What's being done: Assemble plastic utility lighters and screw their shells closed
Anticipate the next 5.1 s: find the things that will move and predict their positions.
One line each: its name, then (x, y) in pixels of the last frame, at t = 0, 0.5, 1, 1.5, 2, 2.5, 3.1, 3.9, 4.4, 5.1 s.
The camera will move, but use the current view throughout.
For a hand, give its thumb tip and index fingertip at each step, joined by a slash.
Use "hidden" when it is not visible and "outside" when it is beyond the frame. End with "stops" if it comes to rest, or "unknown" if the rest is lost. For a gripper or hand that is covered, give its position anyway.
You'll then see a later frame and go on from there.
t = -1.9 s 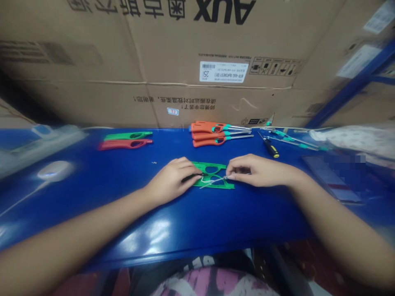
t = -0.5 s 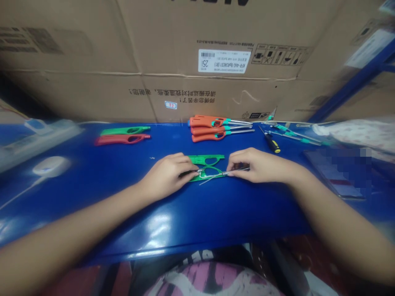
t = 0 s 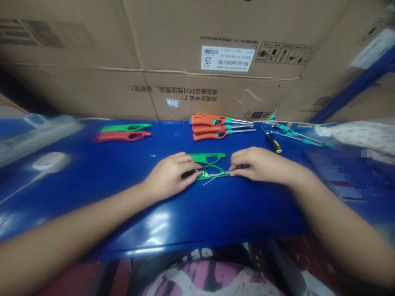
metal lighter nozzle tube with wires: (241, 169) (238, 174) (245, 182) (231, 176) hidden hidden hidden hidden hidden hidden
left hand: (201, 173)/(204, 170) (201, 173)/(206, 170) (202, 175)/(207, 171) (201, 174)/(206, 172) (201, 176)/(206, 174) (203, 177)/(205, 176) (202, 176)/(198, 178) (204, 175)/(199, 178) (201, 184)/(202, 172) (206, 186)/(207, 175)
right hand: (232, 173)/(233, 176) (226, 176)/(230, 176) (226, 180)/(230, 179) (220, 180)/(219, 180) (218, 181)/(220, 177) (216, 180)/(218, 178) (217, 180)/(218, 179) (217, 180)/(218, 180) (217, 178)/(224, 179) (214, 175)/(213, 176)

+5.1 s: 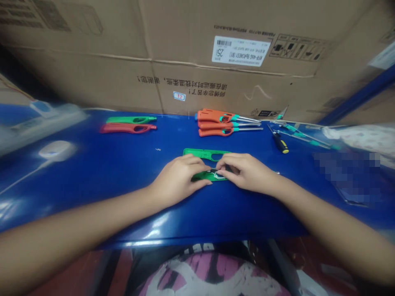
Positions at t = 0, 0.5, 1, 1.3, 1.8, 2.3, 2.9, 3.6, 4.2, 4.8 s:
green lighter shell half: (206, 176) (207, 177) (208, 177) (209, 177) (211, 176) (211, 174) (214, 175) stops
left hand: (211, 182)/(213, 172) (212, 183)/(212, 174) (212, 183)/(213, 175) (213, 183)/(214, 174) (209, 182)/(211, 174) (209, 181)/(216, 181) (208, 181)/(218, 182) (209, 181)/(217, 182) (209, 181)/(215, 184) (209, 181)/(219, 181)
right hand: (220, 172)/(219, 173) (221, 171)/(221, 173) (220, 172)/(220, 173) (219, 172)/(221, 173) (221, 169)/(224, 171) (227, 177)/(224, 177) (226, 178)/(224, 180) (228, 176)/(226, 180) (230, 176)/(229, 179) (227, 177)/(227, 179)

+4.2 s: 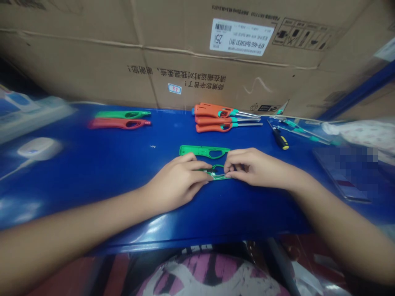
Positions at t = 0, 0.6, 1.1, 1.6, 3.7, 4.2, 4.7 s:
small teal plastic trigger: hidden hidden hidden hidden hidden (293, 125) (261, 121)
left hand: (207, 180)/(213, 183) (207, 180)/(217, 180) (207, 180)/(214, 179) (209, 181)/(211, 174) (207, 185)/(218, 177) stops
right hand: (230, 174)/(228, 177) (227, 175)/(226, 178) (230, 180)/(229, 182) (218, 174)/(222, 176) unknown

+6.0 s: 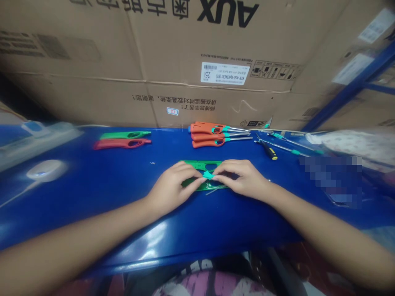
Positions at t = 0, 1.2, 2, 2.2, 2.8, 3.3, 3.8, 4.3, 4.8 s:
small teal plastic trigger: (209, 175) (210, 183) (209, 184) (209, 184) (209, 184) (209, 184) (208, 186) (207, 188) (208, 191)
left hand: (205, 182)/(203, 182) (204, 193)/(207, 183) (204, 192)/(207, 183) (204, 193)/(206, 184) (203, 192)/(208, 179) (202, 191)/(209, 175) (207, 188)/(208, 182) (206, 190)/(210, 184) (207, 186)/(210, 185)
right hand: (214, 178)/(214, 179) (218, 186)/(221, 190) (220, 187)/(220, 191) (219, 187)/(220, 190) (220, 187)/(223, 192) (216, 188)/(217, 190) (212, 193)/(212, 191) stops

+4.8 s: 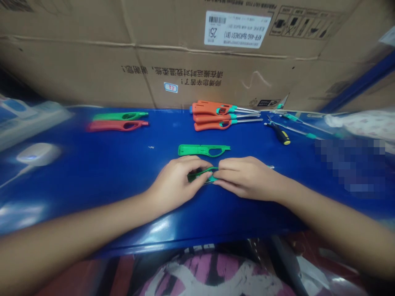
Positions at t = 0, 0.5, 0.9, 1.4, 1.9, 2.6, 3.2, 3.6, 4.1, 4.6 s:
green lighter shell half: (200, 173) (200, 173) (203, 172) (219, 172) (218, 174) (205, 177) stops
small teal plastic trigger: (212, 178) (212, 175) (212, 172) (221, 171) (220, 173) (215, 174) stops
small clear gas tank with valve: hidden hidden hidden hidden hidden hidden (279, 107) (236, 124) (209, 161) (207, 164)
left hand: (210, 173)/(214, 172) (210, 173)/(214, 167) (210, 171)/(216, 165) (214, 186)/(220, 169) (210, 183)/(219, 172) (212, 188)/(218, 173) (211, 183)/(218, 174) (207, 168)/(213, 148) (209, 171)/(217, 154) (209, 170)/(216, 165)
right hand: (217, 183)/(217, 180) (219, 179)/(221, 176) (216, 176)/(220, 174) (221, 176)/(229, 174) (221, 172)/(229, 172) (286, 111)/(286, 108) (274, 110)/(275, 108) (232, 129)/(234, 126) (214, 168)/(210, 164) (221, 165)/(217, 163)

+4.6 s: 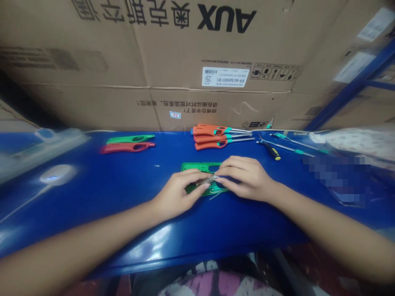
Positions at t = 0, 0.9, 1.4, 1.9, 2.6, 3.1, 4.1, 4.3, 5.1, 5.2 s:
small clear gas tank with valve: (207, 179) (204, 174) (209, 181) (211, 188) (206, 180) (203, 182) (203, 188) stops
left hand: (209, 185)/(215, 180) (206, 178)/(208, 175) (208, 188)/(212, 184) (210, 194)/(214, 192) (210, 182)/(209, 186) (206, 185)/(205, 185) (206, 190)/(207, 190) stops
right hand: (220, 180)/(216, 178) (220, 197)/(215, 197) (219, 184)/(220, 181) (222, 190)/(218, 190) (216, 186)/(215, 179) (212, 185)/(214, 186) (212, 188)/(214, 189) stops

